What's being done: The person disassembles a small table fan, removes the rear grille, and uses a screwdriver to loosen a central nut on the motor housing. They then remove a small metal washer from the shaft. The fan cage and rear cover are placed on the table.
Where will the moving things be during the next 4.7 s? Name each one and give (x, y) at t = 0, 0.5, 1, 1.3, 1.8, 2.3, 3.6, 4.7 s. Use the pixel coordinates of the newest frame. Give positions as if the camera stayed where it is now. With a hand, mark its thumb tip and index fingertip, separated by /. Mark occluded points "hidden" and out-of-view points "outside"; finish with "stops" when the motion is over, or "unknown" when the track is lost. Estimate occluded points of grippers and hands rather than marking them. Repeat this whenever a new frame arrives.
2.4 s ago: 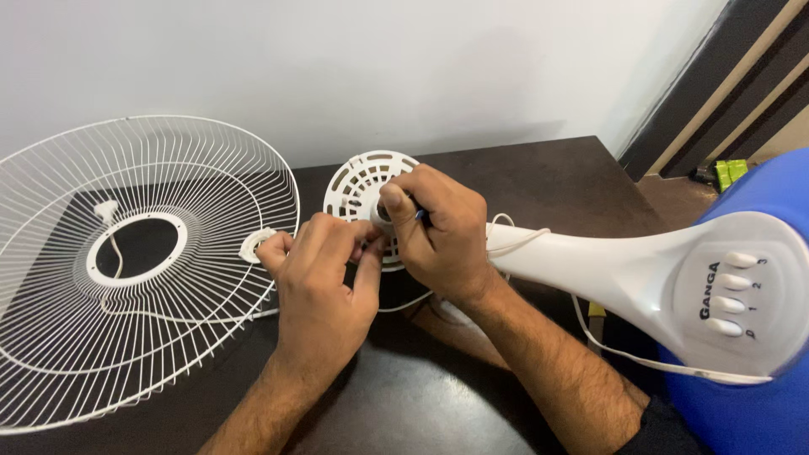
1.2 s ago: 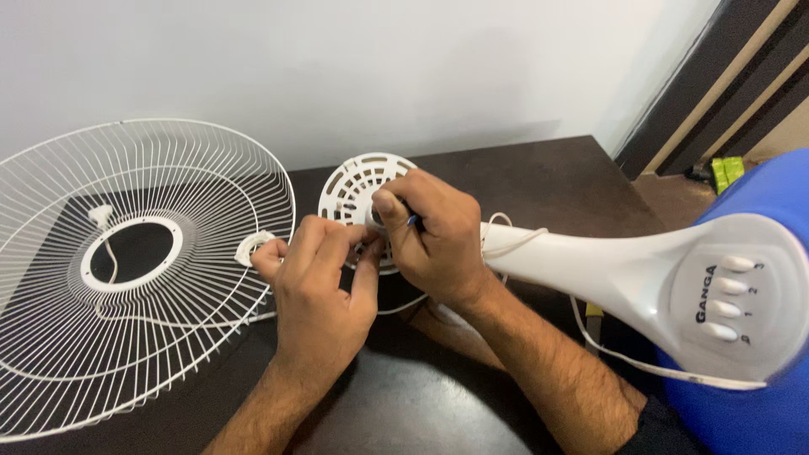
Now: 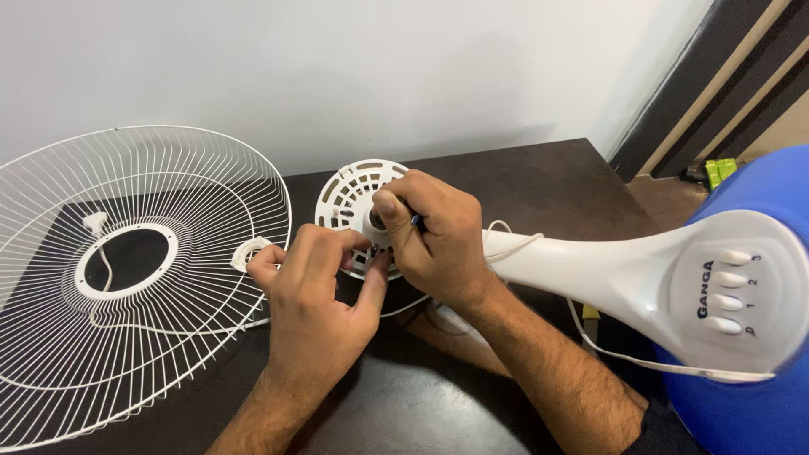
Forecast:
white table fan with blue base: (576, 270) (576, 268) (573, 269) (576, 269) (569, 265) (580, 274) (619, 272) (613, 295)
small blue screwdriver: (415, 219) (417, 220) (412, 220) (418, 218) (418, 218) (420, 212) (417, 204) (447, 207)
left hand: (385, 271)/(366, 246) (371, 262)/(372, 244) (371, 265)/(369, 249) (379, 265)/(370, 241) (381, 264)/(367, 251) (387, 272)/(368, 248) (371, 220)/(371, 200) (375, 270)/(391, 252)
right hand: (378, 195)/(384, 204) (375, 196)/(384, 209) (374, 193)/(384, 205) (378, 194)/(384, 207) (380, 194)/(387, 205) (381, 184)/(384, 198) (390, 187)/(388, 188) (412, 183)/(401, 194)

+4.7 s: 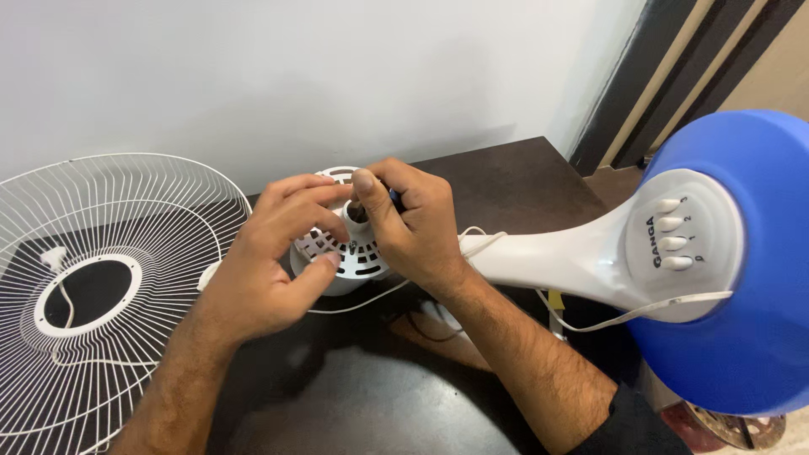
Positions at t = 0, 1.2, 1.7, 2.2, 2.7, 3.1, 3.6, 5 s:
white table fan with blue base: (544, 260) (547, 264) (549, 266) (539, 255) (542, 262) (540, 264) (561, 257) (531, 284)
small blue screwdriver: (393, 196) (395, 193) (409, 167) (427, 137) (372, 223) (364, 228) (360, 235) hidden
left hand: (333, 260)/(346, 240) (364, 208)/(373, 197) (367, 205)/(371, 203) (367, 202)/(374, 191) stops
right hand: (356, 175)/(352, 188) (358, 175)/(352, 181) (379, 170)/(375, 134) (432, 145)/(411, 155) (389, 211)/(381, 207) (386, 214)/(381, 209) (386, 228)/(374, 217) (382, 235)/(371, 227)

